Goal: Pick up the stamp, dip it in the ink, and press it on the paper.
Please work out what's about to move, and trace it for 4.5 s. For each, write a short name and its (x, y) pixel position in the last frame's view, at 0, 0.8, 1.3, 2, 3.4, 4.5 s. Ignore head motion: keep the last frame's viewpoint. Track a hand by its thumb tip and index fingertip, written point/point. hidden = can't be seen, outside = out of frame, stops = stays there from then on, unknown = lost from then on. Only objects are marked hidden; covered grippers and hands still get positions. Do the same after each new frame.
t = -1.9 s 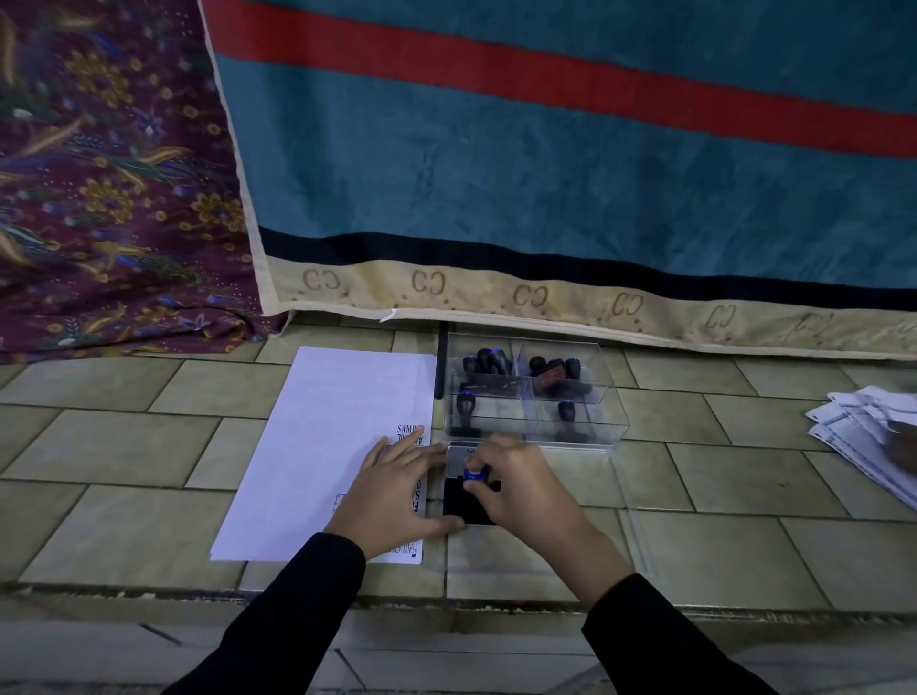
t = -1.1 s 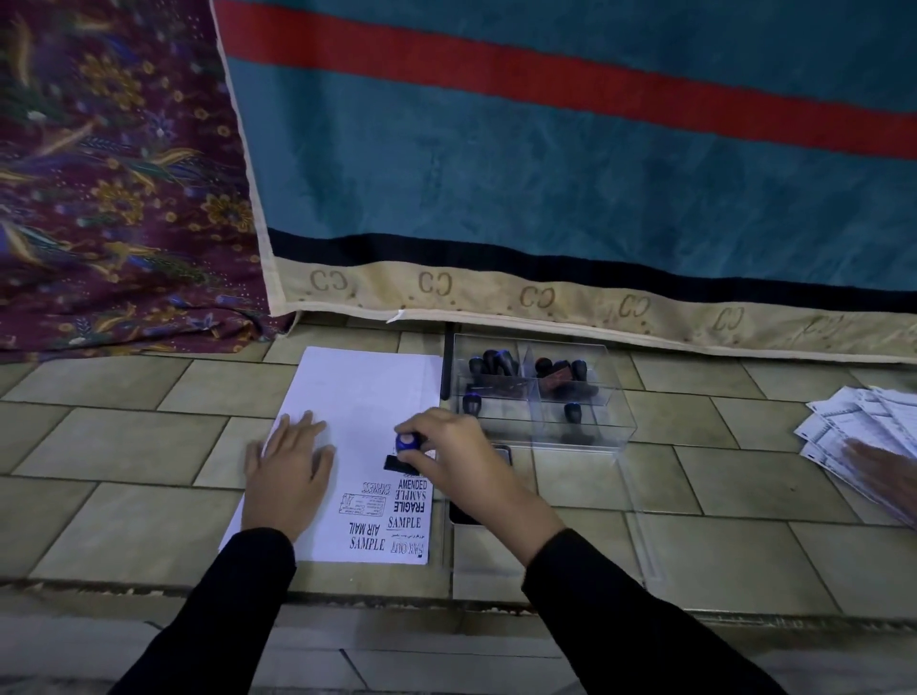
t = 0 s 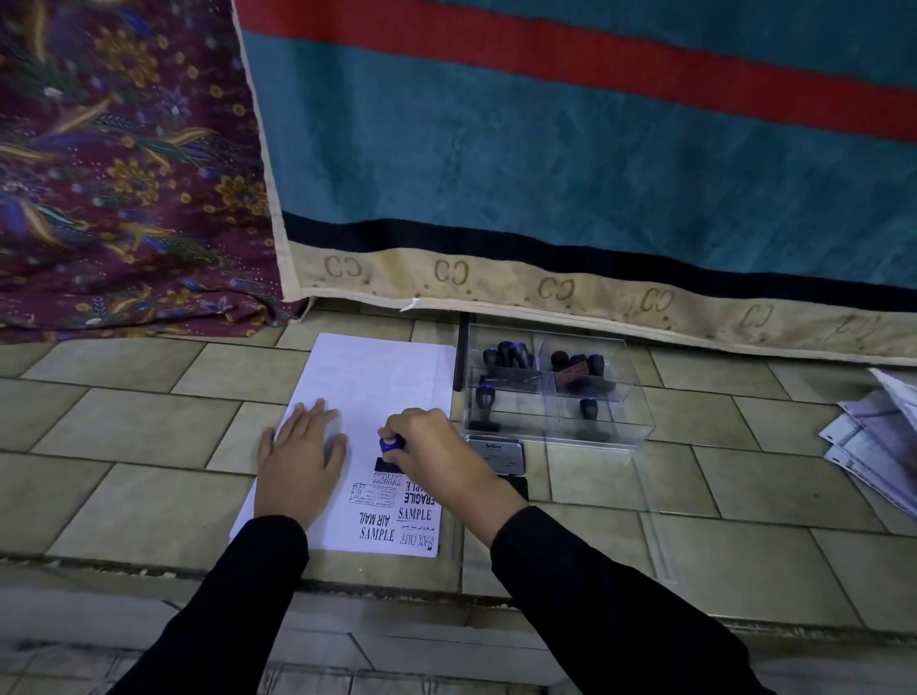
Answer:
rubber stamp with blue cap: (390, 454) (621, 400) (617, 405) (612, 412) stops
rubber stamp with purple cap: (484, 406) (484, 406) (484, 406) (494, 391) (503, 497) (406, 436)
left hand: (337, 436)/(334, 412) (335, 437)/(334, 414) (336, 436)/(338, 411) (369, 413)/(361, 390) (489, 520)/(473, 446) (338, 437)/(332, 407)
right hand: (393, 445)/(388, 440) (622, 392)/(622, 381) (607, 394)/(606, 383) (490, 383)/(497, 374) (490, 493)/(494, 469) (402, 431)/(400, 407)

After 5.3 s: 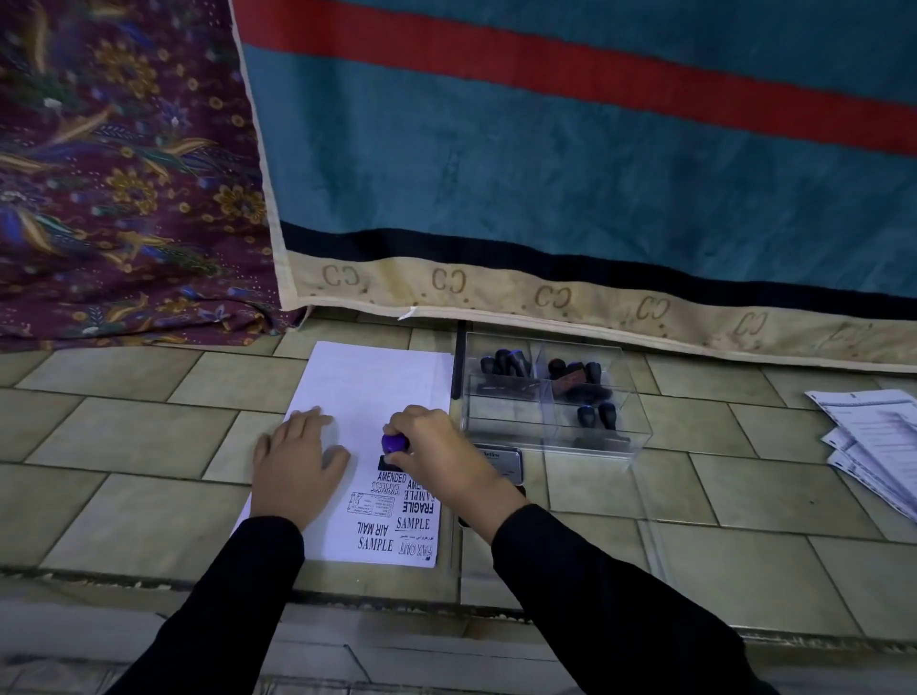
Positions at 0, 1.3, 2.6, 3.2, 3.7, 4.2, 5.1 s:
rubber stamp with purple cap: (393, 453) (563, 404) (561, 413) stops
rubber stamp with blue cap: (520, 364) (520, 364) (533, 352) (510, 467) (499, 480) (495, 495) (422, 427)
left hand: (338, 448)/(328, 418) (335, 454)/(329, 424) (334, 441)/(328, 416) (444, 480)/(432, 435) (481, 528)/(461, 452) (482, 529)/(462, 455) (336, 440)/(323, 414)
right hand: (391, 451)/(391, 437) (557, 404)/(559, 398) (544, 350)/(532, 335) (498, 466)/(502, 450) (493, 475)/(492, 448) (489, 491)/(487, 470) (424, 422)/(420, 399)

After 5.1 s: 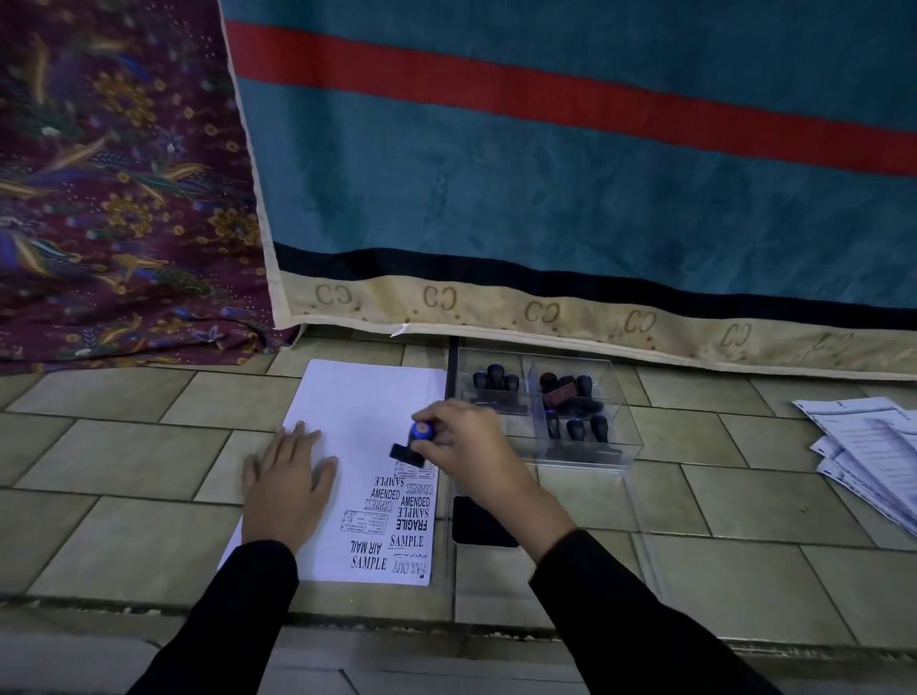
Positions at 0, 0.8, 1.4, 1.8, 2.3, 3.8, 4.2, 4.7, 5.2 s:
rubber stamp with blue cap: (414, 443) (377, 455) (376, 460) (443, 396) (515, 420) (512, 429) stops
rubber stamp with purple cap: (512, 384) (512, 384) (512, 384) (512, 384) (512, 384) (522, 368) (493, 474) (487, 504) (486, 507)
left hand: (329, 458)/(316, 432) (330, 459)/(315, 433) (330, 458)/(316, 433) (330, 460)/(315, 433) (328, 460)/(315, 434) (341, 461)/(327, 429) (461, 517)/(442, 447) (478, 545)/(460, 465) (460, 508)/(436, 440)
right hand: (417, 438)/(413, 415) (377, 444)/(374, 435) (384, 451)/(379, 442) (444, 395)/(443, 374) (514, 410)/(515, 404) (526, 360)/(522, 348) (487, 470)/(486, 449) (475, 504)/(476, 482) (477, 513)/(476, 482)

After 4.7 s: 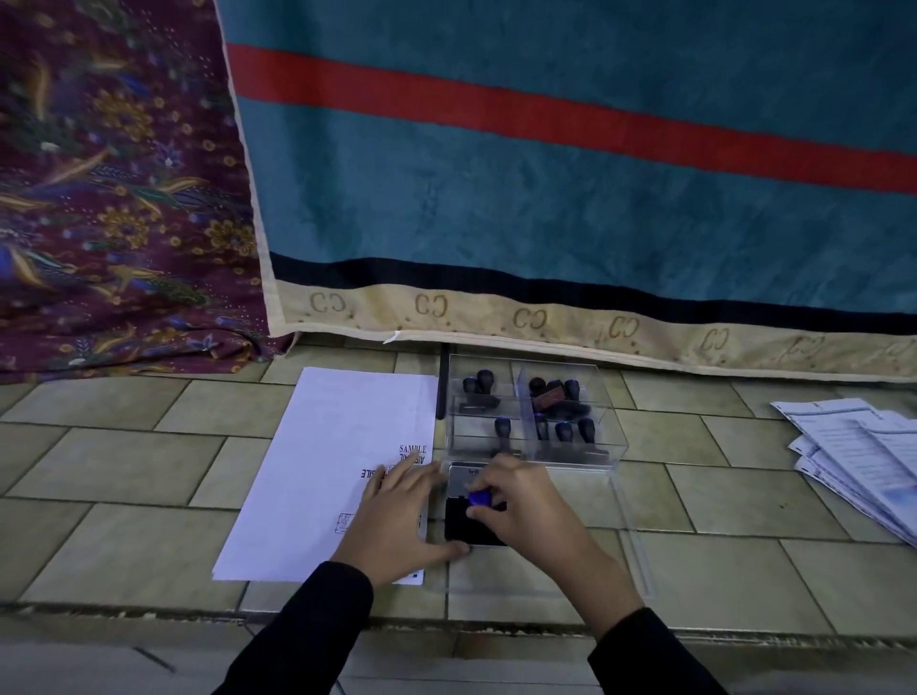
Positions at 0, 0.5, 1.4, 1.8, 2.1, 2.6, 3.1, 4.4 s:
rubber stamp with purple cap: (479, 504) (478, 507) (372, 443) (372, 451) (372, 450) (434, 379) (478, 422) (474, 431)
left hand: (470, 544)/(452, 468) (452, 508)/(429, 444) (331, 461)/(322, 434) stops
right hand: (466, 504)/(467, 482) (469, 513)/(468, 483) (369, 438)/(367, 426) (371, 449)/(369, 433) (372, 450)/(368, 436) (435, 378)/(434, 356) (475, 417)/(478, 411) (488, 386)/(490, 371)

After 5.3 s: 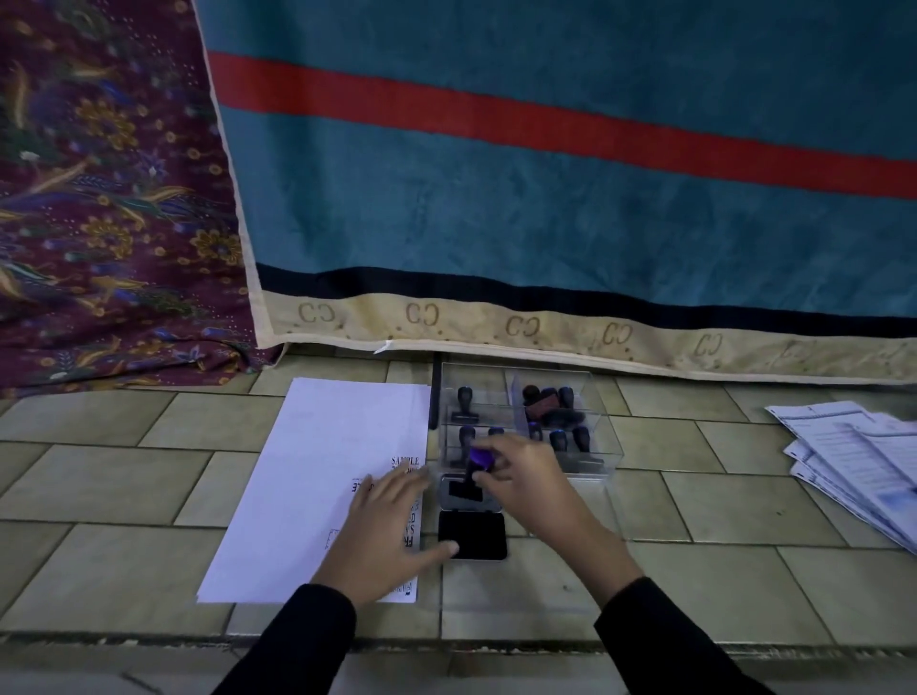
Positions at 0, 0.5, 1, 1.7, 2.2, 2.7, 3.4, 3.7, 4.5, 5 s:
rubber stamp with purple cap: (473, 473) (476, 514) (476, 520) (472, 501) (375, 445) (367, 454) (367, 457) (367, 456) (498, 421) (484, 424)
left hand: (458, 543)/(437, 467) (463, 555)/(444, 478) (465, 552)/(446, 478) (337, 463)/(328, 435) (323, 483)/(320, 458) stops
right hand: (474, 477)/(471, 443) (469, 516)/(462, 486) (468, 527)/(464, 496) (467, 501)/(463, 463) (372, 443)/(372, 423) (362, 452)/(362, 433) (367, 455)/(366, 437) (368, 456)/(367, 438) (494, 419)/(498, 410) (486, 422)/(484, 415)

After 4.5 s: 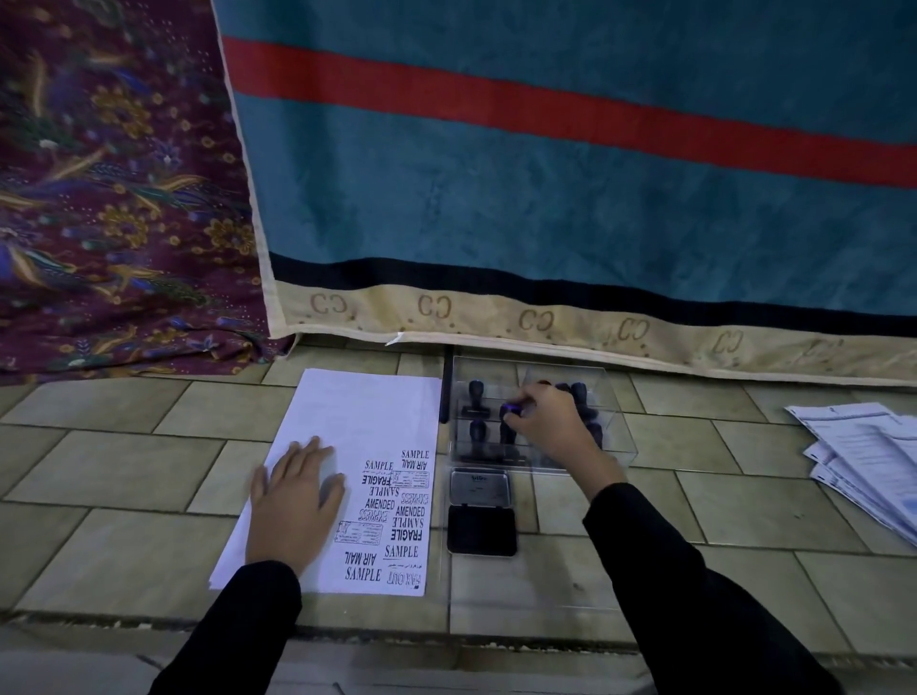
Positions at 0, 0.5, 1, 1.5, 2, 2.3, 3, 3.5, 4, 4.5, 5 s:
rubber stamp with purple cap: (510, 416) (496, 418) (491, 426) stops
rubber stamp with light blue cap: (476, 397) (476, 397) (477, 390) (491, 368) (486, 479) (485, 506) (482, 512) (472, 455) (391, 433) (382, 437) (381, 441)
left hand: (335, 475)/(331, 449) (334, 475)/(331, 448) (335, 474)/(332, 447) (336, 472)/(330, 445) (352, 482)/(330, 448) (410, 495)/(400, 454) (480, 554)/(457, 481) (343, 453)/(328, 427) (336, 461)/(322, 437) stops
right hand: (506, 414)/(510, 405) (497, 416)/(496, 409) (478, 379)/(481, 381) (494, 364)/(490, 345) (481, 478)/(482, 456) (477, 507)/(483, 492) (475, 516)/(484, 503) (468, 454)/(468, 432) (390, 426)/(384, 415) (382, 428)/(377, 416) (385, 433)/(380, 435)

